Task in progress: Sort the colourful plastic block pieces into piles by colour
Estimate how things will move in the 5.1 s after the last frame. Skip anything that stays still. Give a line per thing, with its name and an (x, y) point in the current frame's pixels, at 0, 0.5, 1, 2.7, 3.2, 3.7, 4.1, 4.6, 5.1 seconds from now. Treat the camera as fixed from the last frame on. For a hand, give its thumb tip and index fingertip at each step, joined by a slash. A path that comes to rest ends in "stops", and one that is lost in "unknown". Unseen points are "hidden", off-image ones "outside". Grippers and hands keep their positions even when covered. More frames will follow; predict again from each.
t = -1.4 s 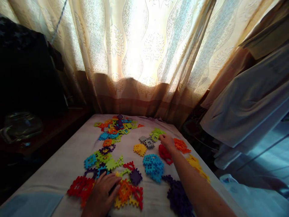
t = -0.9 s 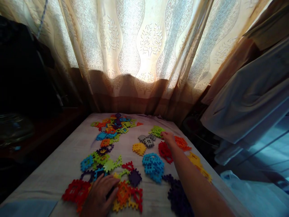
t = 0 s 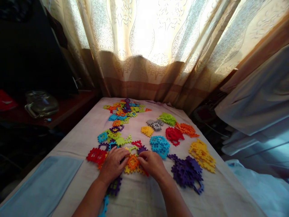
orange square piece: (133, 162) (133, 162) (133, 163) (135, 143) (164, 133) (186, 126) hidden hidden hidden
left hand: (128, 157)/(130, 154) (129, 158)/(130, 155) (129, 158)/(130, 156) (128, 157)/(130, 155) (128, 158)/(129, 154) (128, 158)/(129, 154) (120, 150)/(125, 146) (116, 145)/(118, 141) (108, 143)/(110, 140)
right hand: (140, 157)/(138, 160) (140, 159)/(137, 159) (140, 161)/(138, 161) (138, 144)/(137, 146) unknown

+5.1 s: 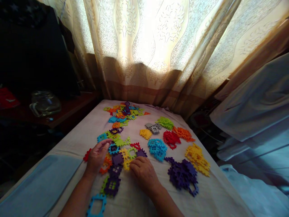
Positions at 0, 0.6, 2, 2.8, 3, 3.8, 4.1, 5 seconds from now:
yellow window piece: (128, 164) (142, 134) hidden hidden hidden hidden hidden hidden
yellow frame piece: (138, 170) (138, 170) (136, 165) (142, 159) (144, 137) hidden hidden hidden
left hand: (108, 144)/(110, 141) (92, 145)/(94, 139) (94, 146)/(96, 140) (94, 145)/(96, 140) (94, 145)/(96, 140) (95, 146)/(99, 140) (93, 151)/(99, 144) (90, 163)/(97, 154)
right hand: (130, 168)/(129, 171) (144, 133)/(144, 135) (133, 167)/(132, 158) (143, 166)/(143, 158) (142, 142)/(144, 137) (135, 157)/(133, 157) (125, 187)/(121, 185) outside/(98, 216)

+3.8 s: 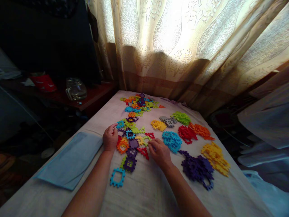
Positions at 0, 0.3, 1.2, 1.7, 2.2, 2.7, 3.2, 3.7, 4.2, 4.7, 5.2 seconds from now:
blue frame piece: (117, 177) (117, 177) (117, 175) (173, 144) (170, 138) hidden hidden hidden hidden hidden hidden
purple solid square piece: (156, 143) (156, 143) (156, 143) (156, 143) (156, 143) (156, 141) (158, 140) (182, 148) (196, 159) hidden hidden
purple window piece: (130, 164) (130, 164) (130, 164) (133, 163) (137, 150) stops
left hand: (115, 129)/(117, 125) (113, 133)/(118, 128) (111, 142)/(117, 136) (136, 169)/(138, 147) (140, 157)/(141, 139) (131, 142)/(132, 136) (131, 142)/(132, 136) (131, 142)/(132, 136) (130, 141)/(132, 136) stops
right hand: (150, 144)/(147, 144) (141, 167)/(137, 164) (119, 186)/(118, 183) (171, 144)/(169, 142) (173, 140)/(170, 138) (154, 146)/(154, 146) (161, 141)/(158, 141) (188, 145)/(184, 146) (202, 152)/(199, 153) (185, 143)/(182, 145) (138, 157)/(139, 147)

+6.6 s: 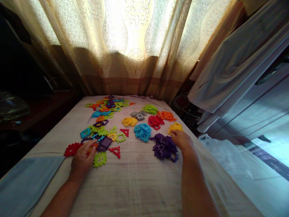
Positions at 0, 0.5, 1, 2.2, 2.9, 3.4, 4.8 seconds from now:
red triangle piece: (116, 151) (116, 151) (116, 151) (116, 151) (116, 151) (116, 151) (160, 123)
purple square piece with star: (106, 142) (106, 142) (106, 145) (150, 140) (170, 146) stops
left hand: (94, 146)/(96, 141) (106, 152)/(107, 144) (105, 152)/(105, 152) (104, 150)/(105, 143) (90, 148)/(92, 142) (79, 149)/(81, 144) (81, 148)/(83, 143)
right hand: (172, 134)/(170, 134) (153, 133)/(151, 135) (136, 142)/(136, 143) (155, 138)/(151, 135) (173, 136)/(169, 134) (133, 154)/(129, 152) (160, 124)/(163, 122)

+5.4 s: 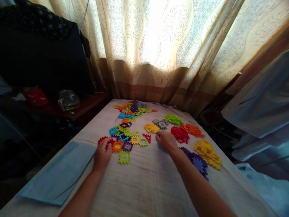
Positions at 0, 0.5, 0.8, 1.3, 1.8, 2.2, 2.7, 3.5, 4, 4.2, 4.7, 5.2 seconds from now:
red triangle piece: (147, 138) (145, 137) (145, 138) (154, 132) (182, 126) hidden hidden hidden hidden hidden hidden hidden
lime green window piece: (124, 157) (124, 157) (124, 157) (124, 157) (124, 157) (124, 157) (124, 157) (124, 159) (130, 153) (135, 151) (134, 154) (143, 146)
red square piece: (103, 141) (103, 141) (103, 141) (103, 141) (103, 141) (108, 143) (118, 144) stops
right hand: (157, 136)/(156, 134) (148, 138)/(149, 137) (148, 140)/(148, 139) (157, 130)/(154, 130) (184, 128)/(182, 128) (174, 128)/(171, 127) (137, 154)/(134, 152) (126, 168)/(125, 159) (133, 154)/(132, 156) (139, 153)/(137, 146) (133, 161)/(137, 154) (144, 151)/(146, 143)

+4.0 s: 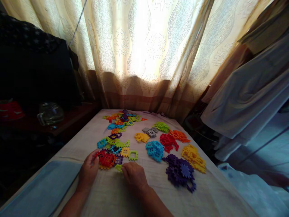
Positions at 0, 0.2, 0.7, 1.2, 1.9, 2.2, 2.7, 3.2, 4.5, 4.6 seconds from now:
lime green window piece: (120, 168) (125, 164) (124, 168) (133, 157) (159, 124) (159, 124) hidden hidden hidden hidden
lime green frame piece: (133, 156) (133, 156) (133, 156) (133, 156) (133, 156) (133, 156) (133, 156) (133, 156) (129, 160) (127, 160)
red square piece: (105, 159) (106, 159) (107, 159) (106, 159) (105, 161) (105, 161) (106, 160) (107, 160) (98, 158) (98, 158)
left hand: (97, 156)/(97, 150) (98, 157)/(98, 151) (98, 157)/(99, 151) (98, 157)/(99, 151) (98, 157)/(98, 152) (98, 157)/(97, 153) (98, 157)/(99, 151) (103, 159)/(104, 153) (120, 169)/(125, 159) (120, 168)/(125, 159)
right hand: (123, 168)/(121, 170) (129, 166)/(126, 158) (123, 176)/(127, 167) (134, 163)/(136, 154) (161, 127)/(163, 126) (161, 123)/(163, 122) (143, 147)/(141, 148) (136, 156)/(134, 160) (132, 163)/(127, 159) (131, 161)/(126, 161)

